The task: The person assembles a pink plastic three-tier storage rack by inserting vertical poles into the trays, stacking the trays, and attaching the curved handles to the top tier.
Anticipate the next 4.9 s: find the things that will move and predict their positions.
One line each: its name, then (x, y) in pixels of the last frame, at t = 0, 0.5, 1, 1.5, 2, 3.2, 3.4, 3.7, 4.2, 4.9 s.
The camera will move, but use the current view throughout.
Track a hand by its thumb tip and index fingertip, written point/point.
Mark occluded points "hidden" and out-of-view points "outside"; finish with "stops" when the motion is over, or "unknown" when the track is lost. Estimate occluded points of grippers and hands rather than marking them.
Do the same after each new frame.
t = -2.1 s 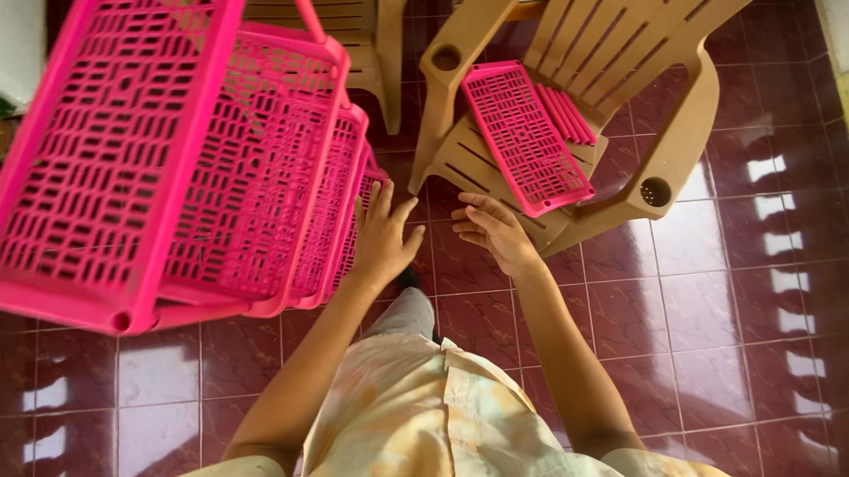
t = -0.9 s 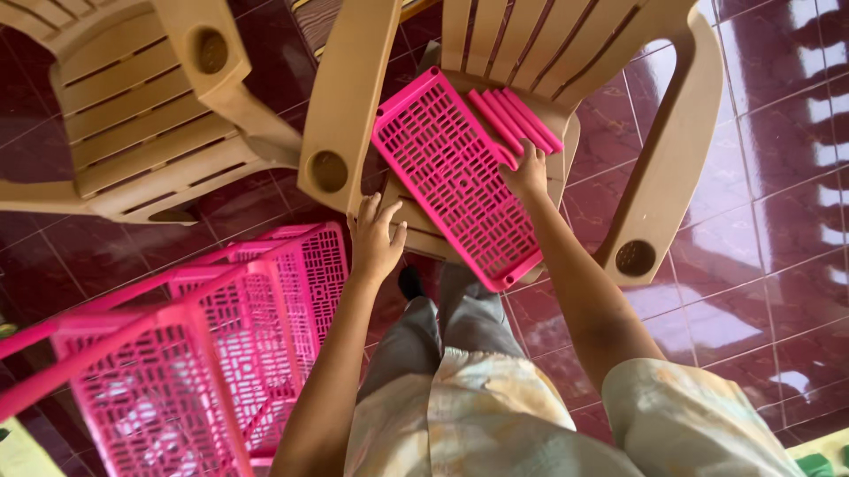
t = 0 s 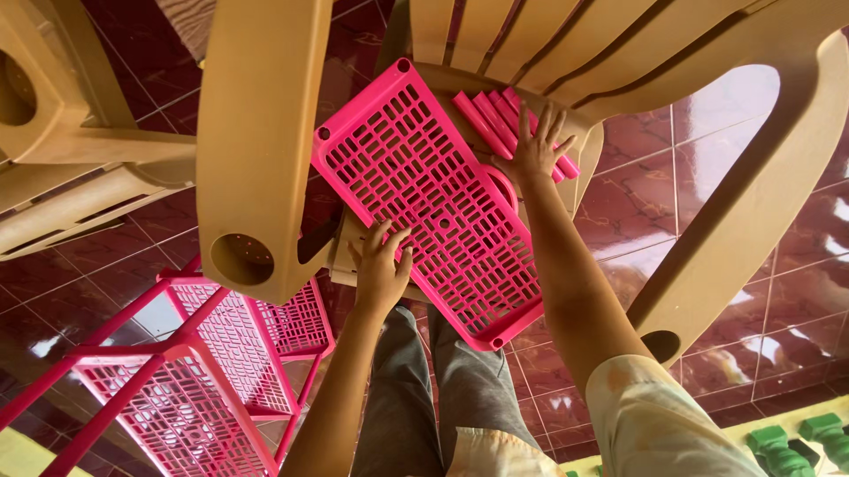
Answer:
pink plastic pole: (515, 133) (505, 133) (491, 136) (440, 206) (356, 311) outside outside outside outside outside
left hand: (409, 250)/(407, 231) (417, 238)/(416, 220) (424, 241)/(424, 226) (430, 227)/(421, 205) (361, 309)/(351, 267) outside outside outside outside outside
right hand: (485, 165)/(525, 99) (492, 167)/(521, 103) (492, 162)/(508, 118) (433, 246)/(426, 202) (366, 362)/(351, 284) unknown

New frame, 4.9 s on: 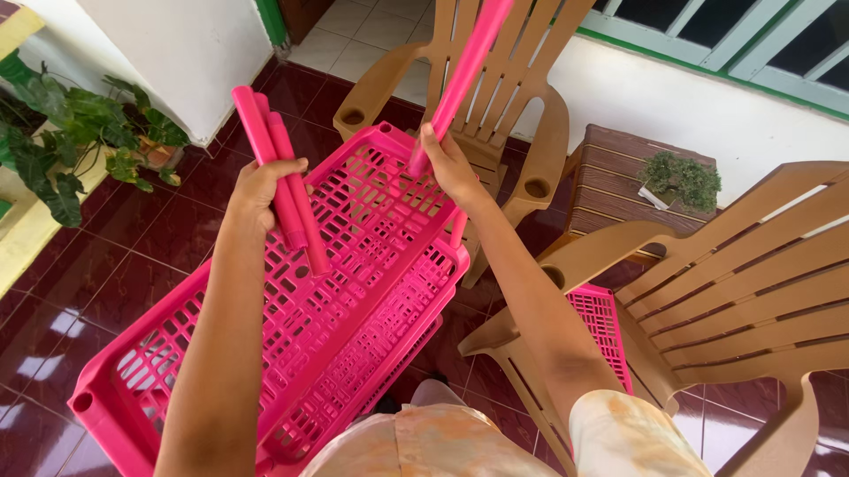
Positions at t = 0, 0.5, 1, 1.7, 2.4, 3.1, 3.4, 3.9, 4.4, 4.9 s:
pink plastic pole: (464, 73) (433, 75) (416, 81) (368, 80) (363, 82) (334, 81) stops
pink plastic pole: hidden hidden hidden hidden hidden hidden hidden (405, 245) (415, 222) (508, 214)
pink plastic pole: (279, 176) (315, 165) (323, 188) (323, 190) (323, 191) (317, 198) (318, 205) (313, 213) (304, 211) (361, 208)
left hand: (302, 164)/(291, 161) (337, 161)/(329, 156) (346, 185)/(338, 181) (345, 182)/(341, 182) (346, 181)/(341, 181) (336, 173)/(338, 179) (329, 178)/(332, 182) (332, 184)/(339, 187) (336, 194)/(333, 187) (400, 202)/(399, 203)
right hand: (429, 130)/(421, 149) (386, 125)/(393, 120) (377, 139)/(380, 134) (370, 156)/(374, 141) (366, 154)/(380, 142) (368, 150)/(394, 108) (356, 229)/(364, 215) (409, 238)/(401, 262) (487, 228)/(456, 224) (433, 213)/(429, 202)

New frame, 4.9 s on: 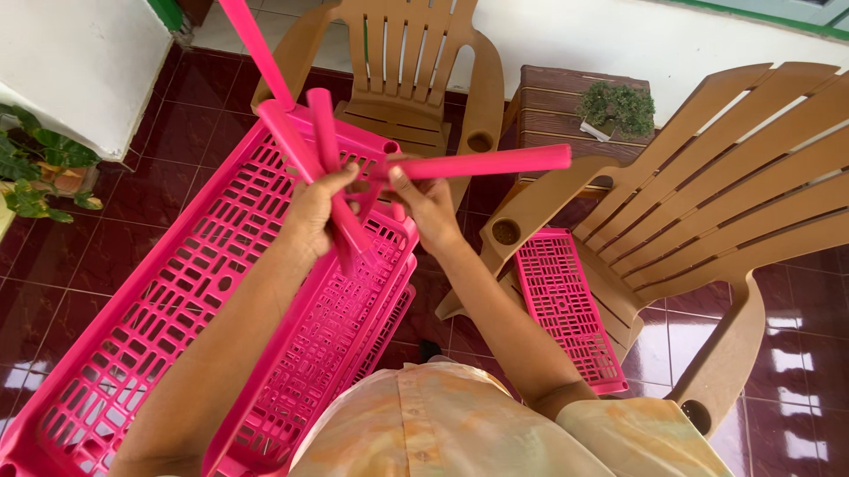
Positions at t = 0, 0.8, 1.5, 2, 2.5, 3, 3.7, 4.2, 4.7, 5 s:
pink plastic pole: (471, 164) (436, 67) (364, 81) (358, 76) (354, 65) (378, 59) (378, 59) (378, 59) hidden hidden
pink plastic pole: hidden hidden hidden hidden hidden hidden (200, 287) (82, 330) outside outside
pink plastic pole: (316, 179) (319, 159) (321, 158) (318, 158) (309, 180) (225, 230) (79, 374) outside outside outside
left hand: (357, 166)/(356, 168) (352, 161)/(348, 162) (355, 156)/(350, 157) (349, 159)/(340, 151) (343, 169)/(339, 162) (270, 222)/(240, 210) (134, 376)/(140, 364) outside (20, 353)/(35, 337) (25, 344)/(46, 327)
right hand: (394, 173)/(388, 163) (385, 135)/(392, 129) (381, 155)/(391, 138) (376, 155)/(386, 135) (369, 146)/(384, 108) (293, 316)/(294, 288) (196, 344)/(193, 318) (66, 398)/(70, 362) (16, 355)/(17, 323) (16, 339)/(27, 310)

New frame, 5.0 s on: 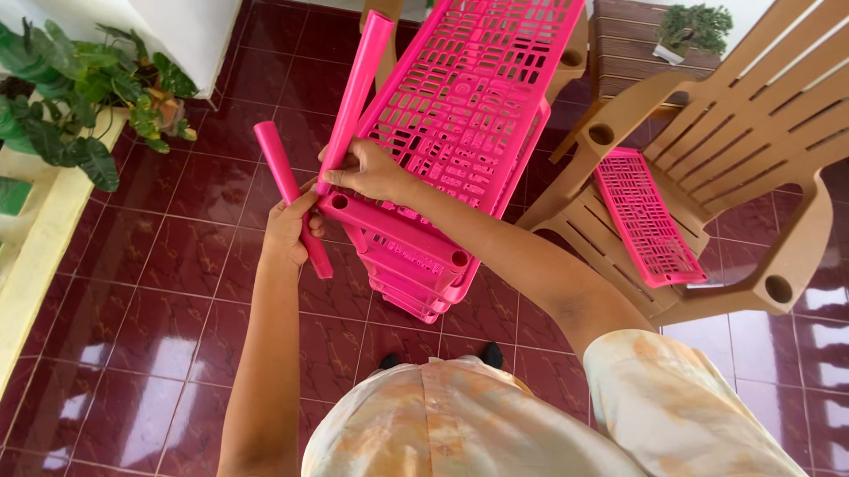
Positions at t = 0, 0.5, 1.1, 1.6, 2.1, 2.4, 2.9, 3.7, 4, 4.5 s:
pink plastic pole: (353, 103) (352, 91) (347, 97) (317, 114) (305, 106) stops
pink plastic pole: (293, 199) (298, 194) (306, 195) (308, 196) (273, 211) (409, 224) (535, 202) (549, 182) (522, 170) (481, 149)
left hand: (314, 189)/(319, 181) (321, 187)/(324, 183) (329, 187)/(322, 189) (332, 187)/(326, 190) (297, 208)/(297, 202) (400, 253)/(393, 236) (446, 251)/(452, 220) (422, 234)/(420, 242) (420, 234)/(430, 250) (430, 233)/(435, 241)
right hand: (324, 177)/(322, 159) (331, 172)/(331, 154) (335, 186)/(332, 163) (331, 192)/(335, 173) (342, 180)/(361, 137) (381, 225)/(384, 217) (477, 231)/(476, 210) (481, 223)/(490, 198) (461, 226)/(473, 192) (455, 231)/(461, 181)

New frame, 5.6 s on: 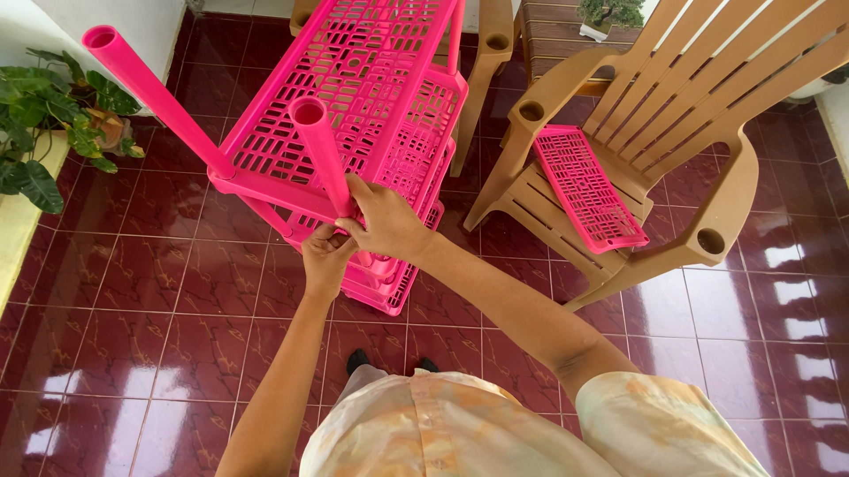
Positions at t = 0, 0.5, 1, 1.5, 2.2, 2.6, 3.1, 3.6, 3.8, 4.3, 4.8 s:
pink perforated plastic tray: (586, 188) (586, 188) (586, 188) (586, 188) (586, 188) (597, 195) (570, 208) (551, 217) (552, 218) (575, 221) (621, 222)
pink plastic pole: (325, 156) (325, 151) (340, 173) stops
left hand: (357, 235)/(353, 223) (353, 228)/(350, 215) (395, 257)/(388, 255) (532, 261)/(523, 248) (590, 213)/(583, 208) (561, 200)/(557, 202) (544, 210)/(528, 216) (539, 230)/(517, 228) (543, 227)/(530, 225) (576, 212)/(569, 206) (620, 203)/(611, 200)
right hand: (339, 224)/(345, 190) (341, 217)/(346, 187) (365, 236)/(374, 195) (547, 264)/(555, 242) (630, 233)/(635, 224) (617, 233)/(627, 225) (603, 244)/(616, 234) (594, 257)/(611, 242) (600, 257)/(613, 247) (618, 261)/(619, 251) (677, 247)/(670, 231)

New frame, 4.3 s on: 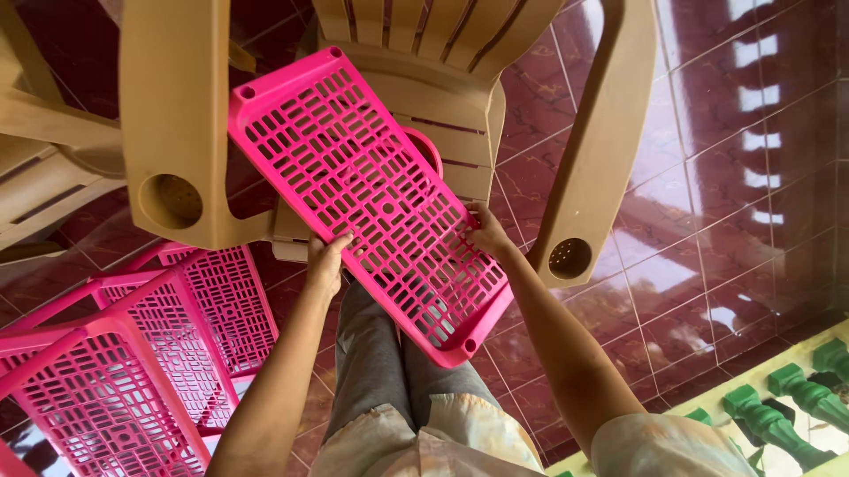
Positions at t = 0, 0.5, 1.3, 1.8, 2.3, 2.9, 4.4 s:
pink perforated plastic tray: (375, 205) (424, 218) (56, 138) outside outside outside hidden
left hand: (349, 233)/(338, 219) (385, 244)/(375, 226) (100, 338)/(61, 327) outside outside unknown
right hand: (464, 234)/(463, 209) (528, 221)/(516, 186) (357, 174)/(382, 80) (160, 302)/(122, 173) outside unknown

